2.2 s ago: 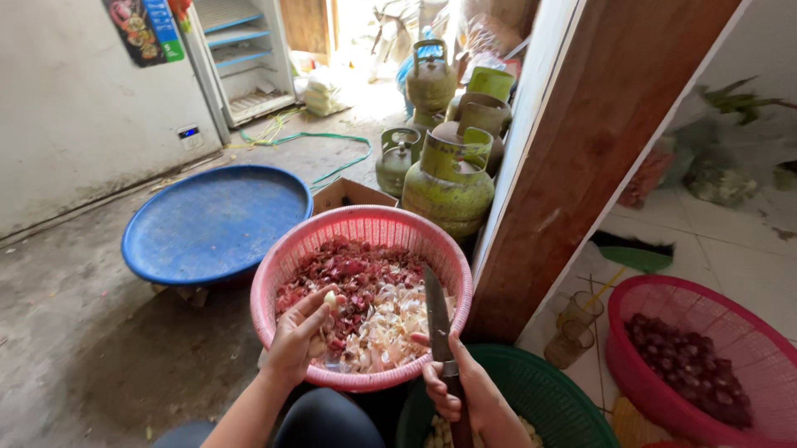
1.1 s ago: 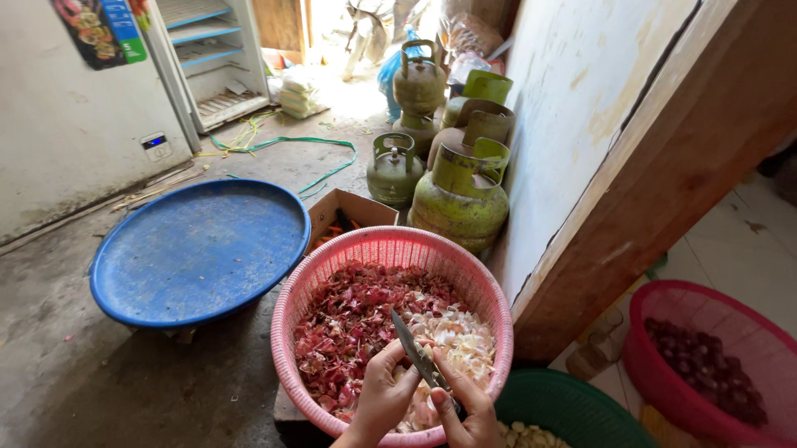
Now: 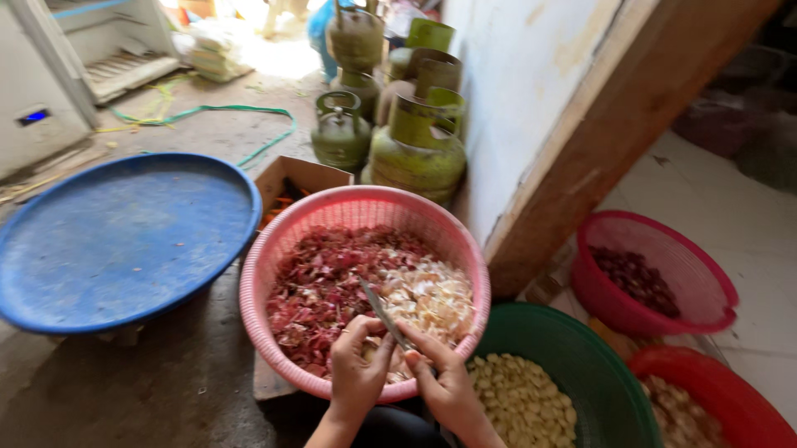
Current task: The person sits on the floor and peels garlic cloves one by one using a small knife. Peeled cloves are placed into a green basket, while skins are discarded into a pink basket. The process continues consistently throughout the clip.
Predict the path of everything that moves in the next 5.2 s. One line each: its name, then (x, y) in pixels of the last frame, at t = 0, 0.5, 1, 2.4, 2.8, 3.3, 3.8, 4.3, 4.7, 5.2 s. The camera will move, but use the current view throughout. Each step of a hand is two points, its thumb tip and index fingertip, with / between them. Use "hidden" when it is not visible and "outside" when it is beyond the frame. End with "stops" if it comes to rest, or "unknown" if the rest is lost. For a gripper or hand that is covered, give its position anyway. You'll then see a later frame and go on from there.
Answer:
small kitchen knife: (396, 331) (395, 327) (400, 325) (456, 301) (422, 311) (410, 327) (442, 313) (445, 308) (401, 326) (395, 318)
garlic clove: (377, 341) (383, 332) (387, 324) hidden hidden hidden hidden hidden hidden hidden
cluster of garlic cloves: hidden hidden hidden (406, 345) (390, 331) (392, 344) (389, 325) (410, 318) (391, 327) (386, 322)
left hand: (395, 333)/(392, 326) (395, 331)/(392, 322) (396, 329)/(394, 321) (388, 301)/(422, 298) (359, 306)/(390, 287) (369, 327)/(397, 299) (381, 307)/(402, 302) (412, 324)/(416, 314) (392, 313)/(399, 301) (392, 314)/(397, 298)
right hand: (409, 358)/(402, 324) (415, 358)/(402, 327) (415, 353)/(403, 328) (453, 321)/(448, 302) (404, 332)/(410, 303) (393, 349)/(400, 344) (422, 320)/(410, 315) (441, 312)/(426, 292) (411, 346)/(408, 302) (406, 342)/(404, 309)

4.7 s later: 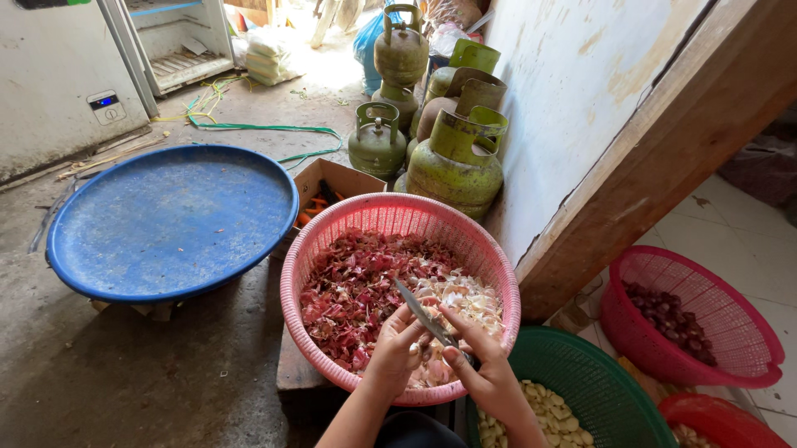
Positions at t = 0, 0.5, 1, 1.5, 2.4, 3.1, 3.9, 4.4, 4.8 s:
small kitchen knife: (436, 329) (428, 322) (435, 304) (449, 329) (447, 317) (447, 329) (469, 332) (480, 312) (500, 301)
cluster of garlic cloves: (423, 330) (418, 325) (438, 321) (431, 323) (423, 310) (427, 314) (427, 318) (470, 354) hidden
left hand: (425, 316)/(432, 306) (425, 317)/(430, 303) (436, 324)/(435, 306) (437, 327)/(440, 313) (420, 310)/(422, 304) (421, 311)/(427, 299) (424, 318)/(434, 302) (471, 355)/(476, 344) (445, 306)/(471, 319)
right hand: (445, 348)/(444, 306) (437, 346)/(437, 314) (443, 335)/(443, 323) (460, 337)/(450, 336) (456, 338)/(451, 310) (456, 336)/(443, 315) (486, 328)/(461, 334) (479, 331)/(469, 319) (492, 331)/(502, 328)

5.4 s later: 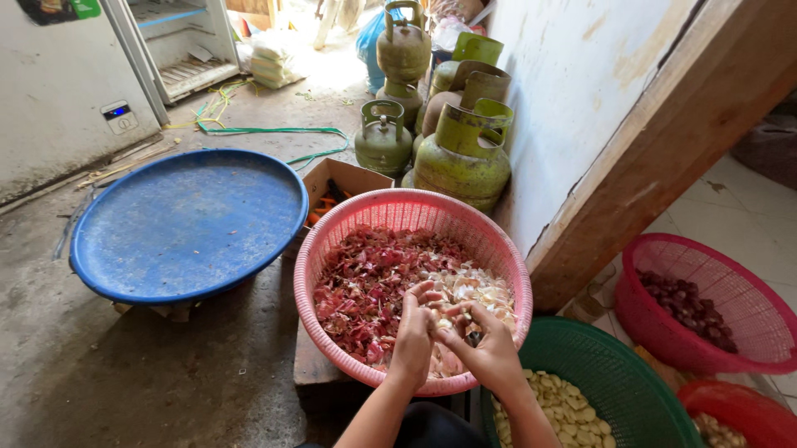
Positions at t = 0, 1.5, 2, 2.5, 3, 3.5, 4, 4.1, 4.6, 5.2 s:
small kitchen knife: (471, 330) (470, 301) (465, 302) (449, 301) (493, 295) (490, 304) (489, 296) (491, 292) (441, 312) (439, 319)
cluster of garlic cloves: (441, 322) (452, 323) (451, 319) (446, 316) (430, 317) (448, 317) (449, 319) (445, 315) (421, 311) (420, 315)
left hand: (428, 302)/(432, 283) (448, 308)/(460, 299) (448, 307)/(461, 299) (447, 308)/(452, 295) (419, 296)/(445, 296) (456, 313)/(461, 308) (454, 313)/(461, 313) (453, 312)/(460, 308) (441, 311)/(443, 304) (439, 316)/(443, 312)
right hand: (439, 332)/(447, 318) (462, 320)/(454, 312) (449, 321)/(446, 309) (448, 320)/(446, 309) (476, 305)/(469, 293) (470, 308)/(468, 312) (470, 308)/(473, 309) (471, 306)/(472, 304) (455, 335)/(450, 293) (446, 334)/(446, 309)

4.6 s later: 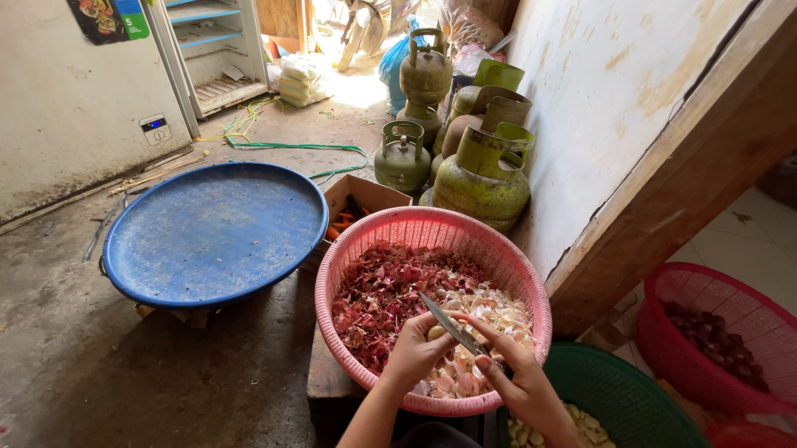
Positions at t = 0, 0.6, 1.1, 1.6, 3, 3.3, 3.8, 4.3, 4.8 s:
small kitchen knife: (461, 333) (459, 341) (480, 345) (496, 342) (483, 350) (474, 349) (477, 337) (492, 347) (528, 333)
cluster of garlic cloves: (440, 332) (438, 336) (443, 341) (437, 337) (443, 334) (438, 336) (438, 335) (438, 328) (493, 366)
left hand: (459, 332)/(462, 326) (457, 338)/(461, 334) (462, 339)/(469, 329) (461, 339)/(465, 334) (455, 330)/(462, 327) (459, 332)/(460, 332) (457, 331)/(460, 326) (450, 331)/(454, 317) (511, 372)/(508, 362)
right hand: (475, 357)/(470, 314) (466, 357)/(465, 330) (494, 349)/(482, 345) (503, 337)/(494, 335) (492, 352)/(476, 331) (483, 363)/(471, 332) (485, 357)/(468, 335) (502, 347)/(483, 329) (519, 344)/(516, 325)

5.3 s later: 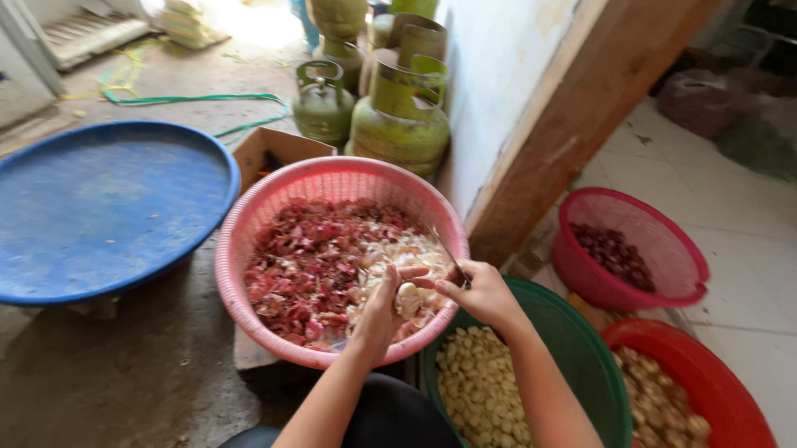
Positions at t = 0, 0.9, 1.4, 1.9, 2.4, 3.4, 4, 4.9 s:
small kitchen knife: (455, 261) (400, 282) (401, 276) (371, 288) (368, 289) (397, 297) (391, 296) (422, 287)
cluster of garlic cloves: (407, 299) (374, 295) (371, 285) (351, 289) (350, 290) (357, 291) (353, 286) (361, 287)
left hand: (391, 270)/(424, 273) (359, 277)/(365, 256) (376, 280)/(378, 277) (367, 280)/(369, 270) (368, 282)/(369, 281) (377, 291)/(377, 284) (374, 287)/(375, 270) (377, 283)/(384, 274)
right hand: (438, 285)/(446, 282) (382, 291)/(373, 286) (394, 282)/(392, 254) (383, 309)/(378, 268) (379, 308)/(375, 270) (404, 294)/(388, 277) (395, 298)/(390, 264) (427, 286)/(411, 271)

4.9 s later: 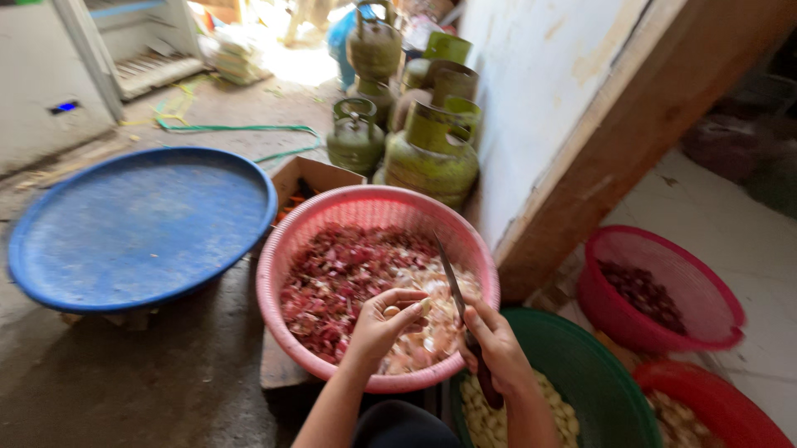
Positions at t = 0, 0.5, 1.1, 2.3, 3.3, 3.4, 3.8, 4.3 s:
small kitchen knife: (463, 314) (492, 296) (434, 312) (447, 293) (424, 308) (423, 309) (416, 305) (439, 304)
cluster of garlic cloves: hidden hidden (408, 318) (427, 318) (401, 319) (400, 319) (398, 316) (424, 318)
left hand: (419, 306)/(426, 298) (458, 317)/(471, 318) (384, 299)/(401, 279) (422, 317)/(425, 309) (406, 310)/(411, 305) (407, 310)/(410, 306) (408, 313)/(409, 303) (414, 313)/(414, 290)
right hand: (470, 312)/(453, 297) (497, 303)/(483, 289) (410, 320)/(413, 307) (441, 326)/(445, 298) (435, 334)/(431, 298) (434, 334)/(430, 301) (428, 330)/(424, 304) (451, 314)/(437, 311)

